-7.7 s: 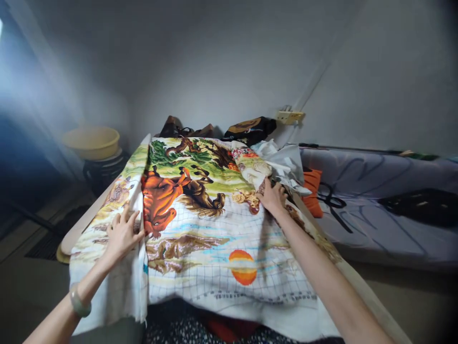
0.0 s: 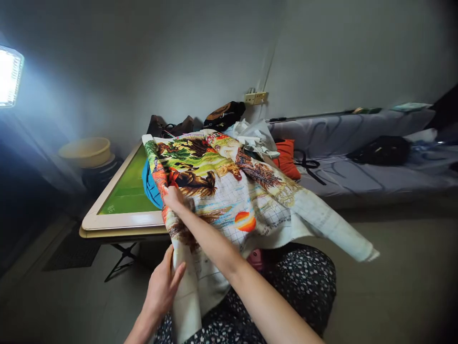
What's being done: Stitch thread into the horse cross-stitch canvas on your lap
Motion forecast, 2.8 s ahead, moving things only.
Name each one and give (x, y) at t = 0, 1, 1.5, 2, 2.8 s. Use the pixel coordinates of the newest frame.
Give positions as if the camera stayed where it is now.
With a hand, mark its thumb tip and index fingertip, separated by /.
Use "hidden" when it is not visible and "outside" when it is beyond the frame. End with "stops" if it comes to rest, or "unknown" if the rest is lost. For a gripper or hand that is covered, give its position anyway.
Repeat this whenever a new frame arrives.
horse cross-stitch canvas: (218, 196) (231, 195) (236, 196) (237, 204) (212, 209)
left hand: (180, 263)/(176, 247) (204, 249)/(196, 234) (212, 242)/(203, 229) (205, 236)/(203, 227) unknown

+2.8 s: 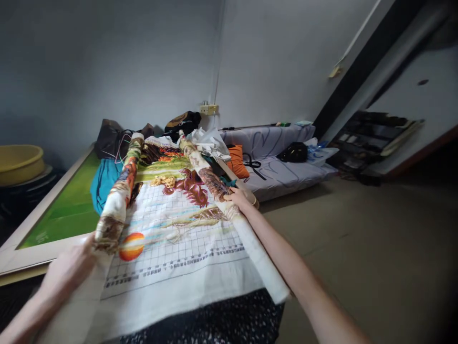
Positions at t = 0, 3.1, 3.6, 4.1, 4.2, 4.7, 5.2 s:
horse cross-stitch canvas: (175, 215) hidden (165, 209) (172, 217) (172, 220) (168, 228) (160, 226)

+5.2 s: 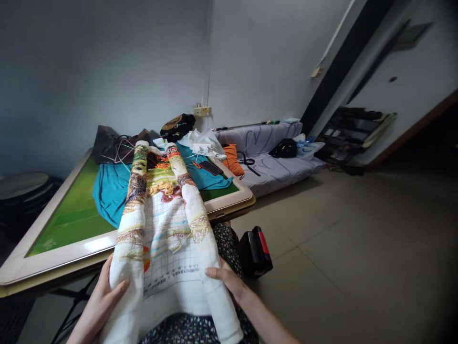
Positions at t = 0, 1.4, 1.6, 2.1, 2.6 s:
horse cross-stitch canvas: (166, 225) (154, 227) (154, 225) (158, 219) (158, 211)
left hand: (124, 272)/(116, 250) (111, 255)/(101, 244) (146, 223)/(135, 208) (132, 201)/(119, 191) (107, 189)/(101, 174)
right hand: (208, 273)/(201, 255) (180, 223)/(192, 209) (162, 215)/(179, 190) (180, 196)/(189, 183) (188, 181)/(186, 176)

